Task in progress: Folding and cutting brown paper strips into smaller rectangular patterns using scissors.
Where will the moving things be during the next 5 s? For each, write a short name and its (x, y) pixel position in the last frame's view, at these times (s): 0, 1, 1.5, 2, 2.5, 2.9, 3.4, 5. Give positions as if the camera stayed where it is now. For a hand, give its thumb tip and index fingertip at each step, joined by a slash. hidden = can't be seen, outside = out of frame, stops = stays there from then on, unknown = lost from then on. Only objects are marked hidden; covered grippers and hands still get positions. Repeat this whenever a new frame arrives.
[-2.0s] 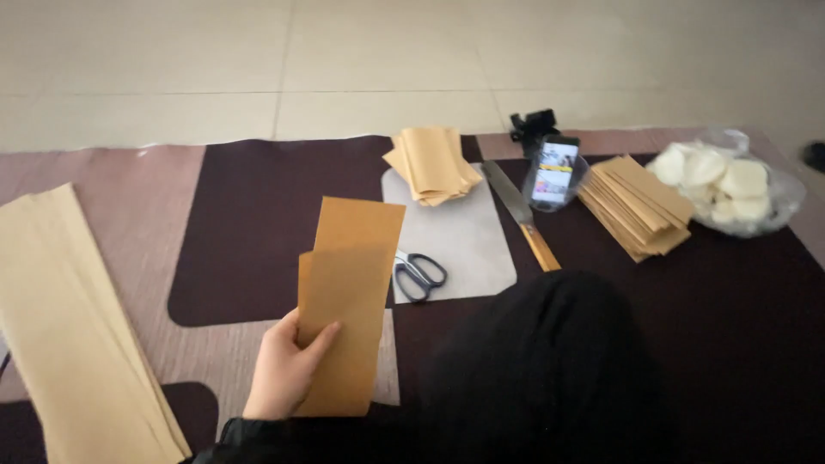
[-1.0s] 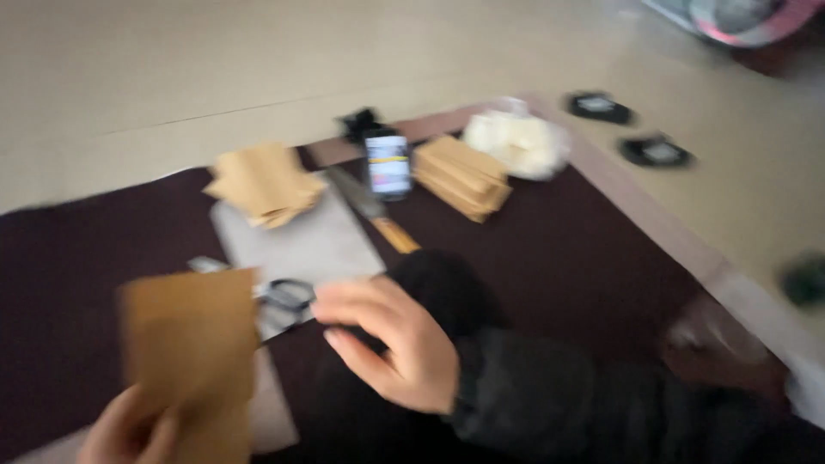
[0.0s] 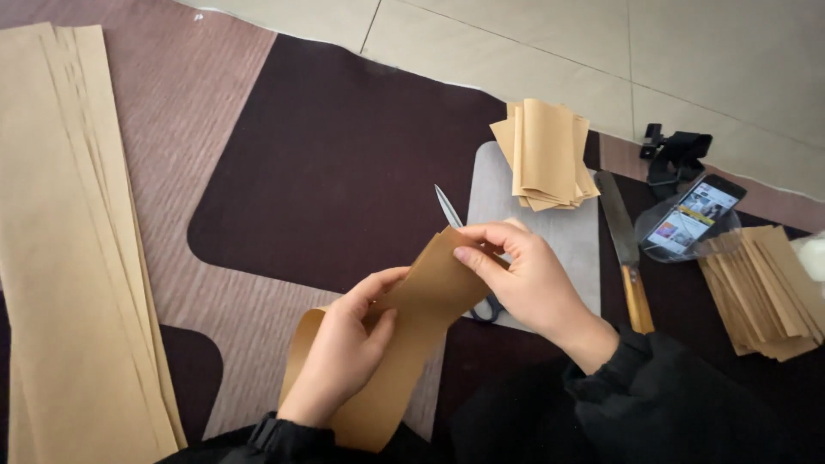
brown paper strip: (406, 329) (414, 332) (419, 328) (471, 268) (423, 252) (429, 247) (426, 252) (498, 246)
left hand: (389, 321)/(414, 276) (404, 308)/(414, 291) (406, 311)/(413, 294) (340, 326)/(330, 326) (240, 265)/(250, 266) (236, 259)/(244, 268) (220, 261)/(243, 266) unknown
right hand: (463, 257)/(454, 240) (465, 271)/(461, 260) (473, 257)/(467, 250) (628, 173)/(618, 164) (608, 183)/(597, 179) (600, 184)/(593, 178) (606, 179)/(605, 172) (629, 215)/(633, 207)

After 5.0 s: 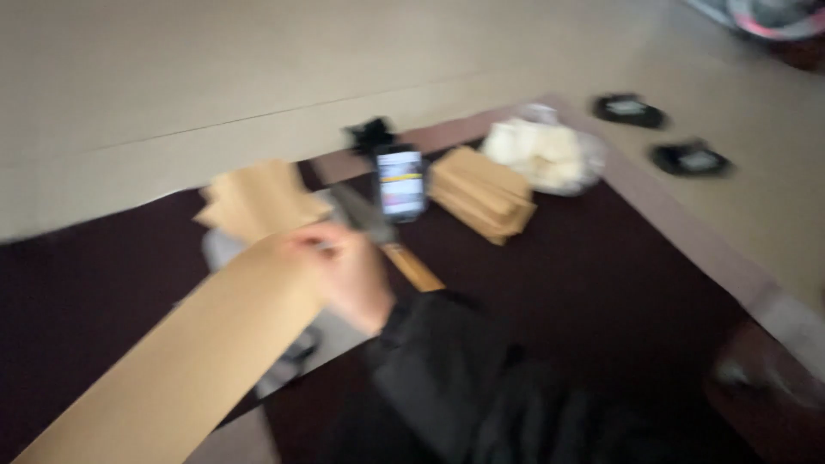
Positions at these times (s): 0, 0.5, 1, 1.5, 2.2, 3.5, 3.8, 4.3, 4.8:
brown paper strip: (181, 361) (203, 314) (109, 450) outside outside outside outside outside outside
large dark blue-handled scissors: (286, 358) (286, 358) (286, 358) (235, 355) (260, 329) (166, 446) outside outside outside
right hand: (284, 247)/(285, 238) (236, 262)/(239, 250) (257, 297)/(259, 288) (269, 364)/(270, 358) (240, 346)/(265, 354) (222, 446)/outside outside outside outside

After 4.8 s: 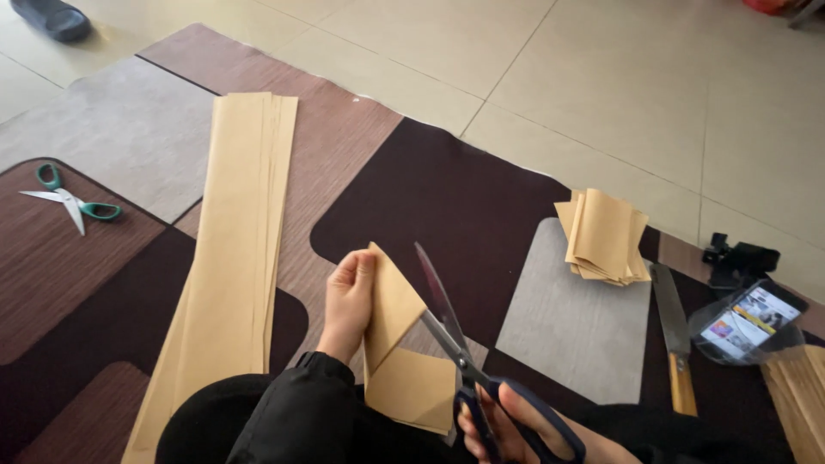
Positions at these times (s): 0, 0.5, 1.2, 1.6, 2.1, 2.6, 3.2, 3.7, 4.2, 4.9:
brown paper strip: (393, 338) (407, 341) (412, 342) (413, 346) (408, 332) (404, 328) (404, 319) (546, 252) (422, 311) (460, 325)
brown paper strip: hidden hidden hidden hidden hidden (489, 401) (431, 353) (383, 313) stops
large dark blue-handled scissors: (465, 365) (469, 354) (472, 355) (467, 358) (518, 310) (526, 277) stops
left hand: (368, 257)/(383, 263) (394, 264)/(404, 270) (403, 273)/(413, 278) (402, 274)/(412, 279) (385, 267)/(392, 270) (377, 281)/(382, 279) (375, 283)/(376, 275) unknown
right hand: (504, 385)/(466, 413) (520, 357)/(470, 403) (521, 363)/(472, 403) (509, 365)/(471, 412) (523, 312)/(508, 338) (489, 324)/(484, 318) (447, 371)/(439, 366) (568, 289)/(548, 291) (486, 338)/(485, 358) (511, 313)/(521, 294)

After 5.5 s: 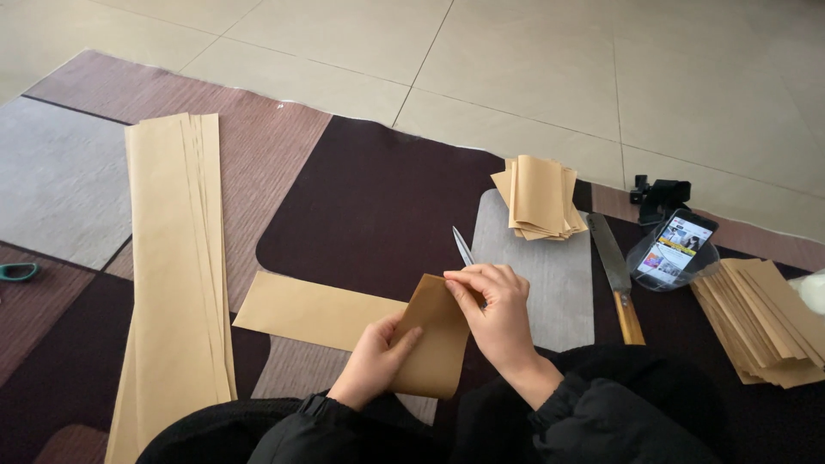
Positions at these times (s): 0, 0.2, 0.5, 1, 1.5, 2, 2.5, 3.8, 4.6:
brown paper strip: (432, 338) (431, 339) (432, 341) (442, 316) (403, 304) (406, 341) (409, 339) (362, 337) (313, 306)
large dark blue-handled scissors: (467, 255) (467, 255) (467, 255) (467, 255) (467, 255) (467, 255) (467, 255) (483, 286) (437, 359)
left hand: (417, 337)/(424, 320) (417, 337)/(425, 321) (417, 336)/(425, 323) (409, 343)/(407, 343) (331, 293)/(339, 292) (373, 303)/(369, 300) (401, 312)/(387, 314) (313, 285)/(328, 284) (262, 259)/(292, 258)
right hand: (447, 286)/(444, 281) (446, 285)/(443, 286) (446, 285)/(445, 287) (473, 262)/(474, 266) (466, 272)/(462, 275) (447, 286)/(452, 267) (415, 295)/(424, 302) (482, 310)/(507, 300) (480, 381)/(445, 403)

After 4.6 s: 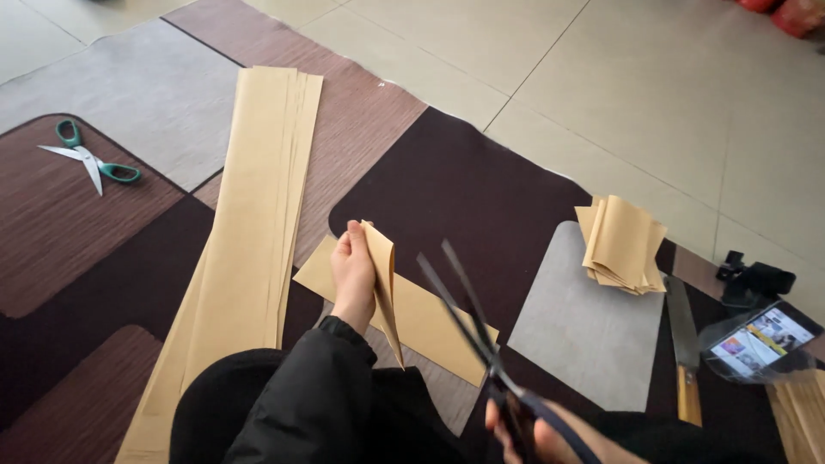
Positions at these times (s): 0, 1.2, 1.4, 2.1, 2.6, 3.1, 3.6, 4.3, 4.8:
brown paper strip: (383, 284) (428, 291) (448, 304) (443, 302) (444, 301) (445, 291) (468, 281) (644, 233) (629, 231)
brown paper strip: (406, 313) (406, 313) (406, 313) (406, 313) (406, 313) (406, 313) (406, 313) (406, 313) (454, 299)
large dark blue-handled scissors: (496, 371) (489, 362) (492, 354) (488, 361) (502, 340) (537, 316) (547, 312) stops
left hand: (353, 226)/(376, 234) (397, 236)/(410, 246) (420, 247)/(431, 263) (421, 248)/(430, 261) (415, 246)/(426, 259) (386, 253)/(401, 261) (387, 266)/(411, 268) (400, 288)/(352, 294) (383, 304)/(333, 292)
right hand: (538, 407)/(489, 417) (521, 390)/(472, 417) (526, 378)/(472, 404) (519, 376)/(481, 416) (525, 354)/(498, 394) (525, 351)/(538, 345) (505, 325)/(503, 328) (635, 271)/(628, 279) (490, 350)/(495, 341)

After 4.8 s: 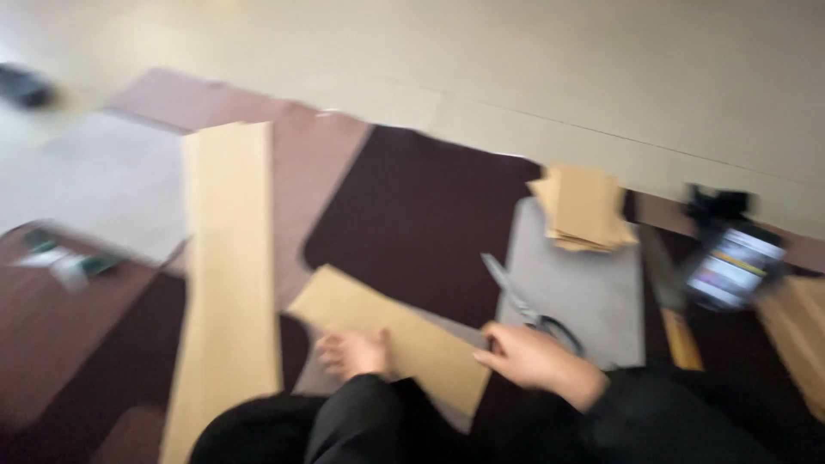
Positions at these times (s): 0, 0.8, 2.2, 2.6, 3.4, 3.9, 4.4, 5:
brown paper strip: (393, 338) (380, 368) (459, 284) (485, 297) (516, 288) (515, 291) (506, 291) (477, 275)
left hand: (381, 331)/(329, 332) (411, 335)/(389, 326) (419, 311)/(428, 308) (439, 322)/(452, 314) (449, 323)/(462, 315) (450, 324)/(463, 318) (442, 329)/(452, 325) (445, 335)/(441, 334)
right hand: (484, 358)/(490, 346) (491, 374)/(494, 356) (472, 312)/(485, 273) (480, 290)/(481, 273) (488, 279)/(490, 275) (487, 279)/(489, 282) (480, 288)/(485, 277) (526, 262)/(527, 264)

